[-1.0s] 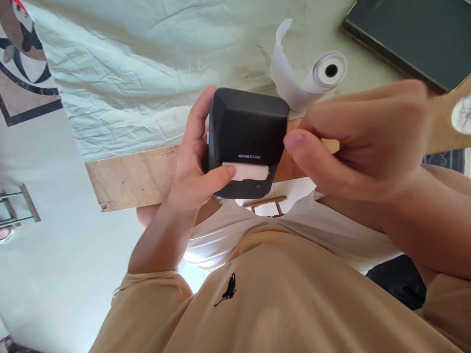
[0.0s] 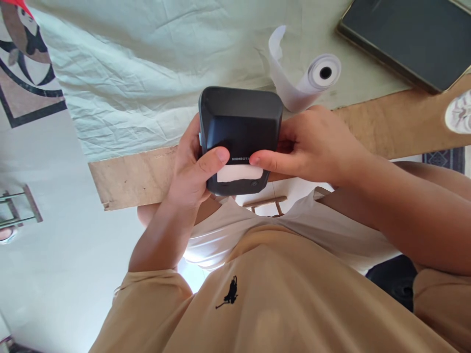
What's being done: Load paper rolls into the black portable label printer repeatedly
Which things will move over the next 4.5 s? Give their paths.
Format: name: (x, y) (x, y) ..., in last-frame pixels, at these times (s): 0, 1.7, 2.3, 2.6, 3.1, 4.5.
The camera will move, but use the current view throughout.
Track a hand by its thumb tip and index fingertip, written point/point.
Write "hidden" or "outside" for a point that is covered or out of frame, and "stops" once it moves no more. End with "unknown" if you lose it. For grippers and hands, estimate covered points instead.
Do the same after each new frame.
white paper roll with wide core: (240, 173) (246, 138) (257, 149) (298, 113) (376, 46) (358, 27)
left hand: (219, 144)/(230, 120) (203, 134)/(232, 120) (236, 118)/(241, 99) (189, 110)/(230, 111) (201, 117)/(238, 118) (200, 103)/(234, 114)
right hand: (234, 161)/(284, 156) (283, 99)/(263, 112) (267, 141)/(255, 126) unknown

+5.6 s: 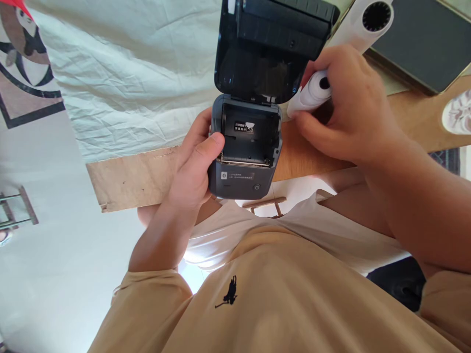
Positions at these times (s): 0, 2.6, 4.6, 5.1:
white paper roll with narrow core: (311, 93) (251, 173) (238, 170) (239, 169)
left hand: (214, 38)/(247, 63) (266, 117)/(238, 44) (205, 109)/(223, 128) unknown

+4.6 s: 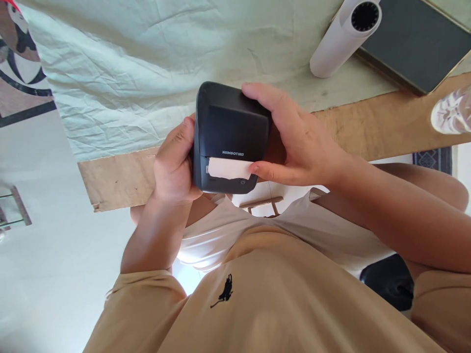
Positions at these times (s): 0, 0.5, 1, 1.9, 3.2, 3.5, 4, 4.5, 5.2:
white paper roll with wide core: (344, 39) (344, 39) (344, 39) hidden (343, 40) (340, 43) (337, 54) (337, 54) (336, 57)
white paper roll with narrow core: (230, 169) (230, 168) (245, 135) (348, 49) (289, 93) stops

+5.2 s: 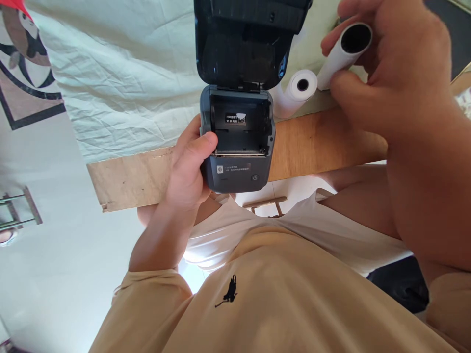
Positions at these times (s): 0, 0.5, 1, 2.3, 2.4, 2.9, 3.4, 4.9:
black portable label printer: (237, 135) (238, 134) (241, 138) (242, 141) (241, 142) (239, 144) (245, 144) (244, 144)
white paper roll with wide core: (344, 54) (301, 81) (252, 113) (243, 173) stops
black smartphone: (455, 34) (455, 34) (455, 34) (455, 34) (455, 34) (455, 34) (387, 30) (376, 39)
left hand: (196, 131)/(229, 126) (201, 123)/(228, 128) (221, 132)/(237, 123) (237, 143)/(226, 92) (243, 134)/(232, 87) (202, 146)/(227, 126) (220, 147)/(231, 118) (242, 145)/(235, 123)

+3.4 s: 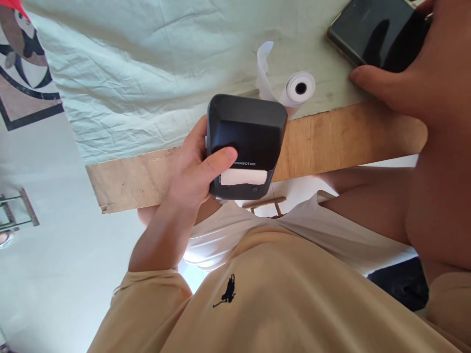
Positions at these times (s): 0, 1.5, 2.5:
black smartphone: (383, 34) (377, 44) (376, 45)
left hand: (220, 149)/(231, 120) (243, 148)/(235, 125) (246, 154)/(235, 129)
right hand: (341, 68)/outside (339, 86)/(367, 28) (342, 85)/(377, 18)

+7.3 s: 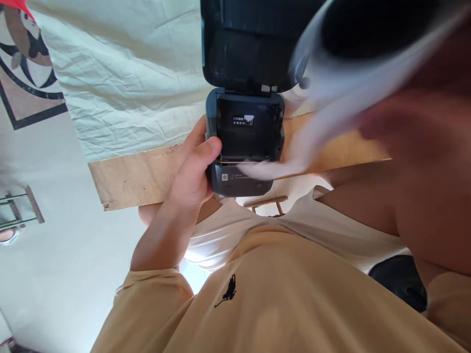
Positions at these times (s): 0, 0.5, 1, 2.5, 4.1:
white paper roll with wide core: (280, 122) (362, 42) (337, 49) stops
white paper roll with narrow core: (296, 93) (296, 93) (296, 93) (301, 111) (251, 141)
left hand: (185, 117)/(233, 125) (191, 108)/(242, 107) (184, 125)/(239, 122) (184, 99)/(243, 104) (258, 131)/(246, 83)

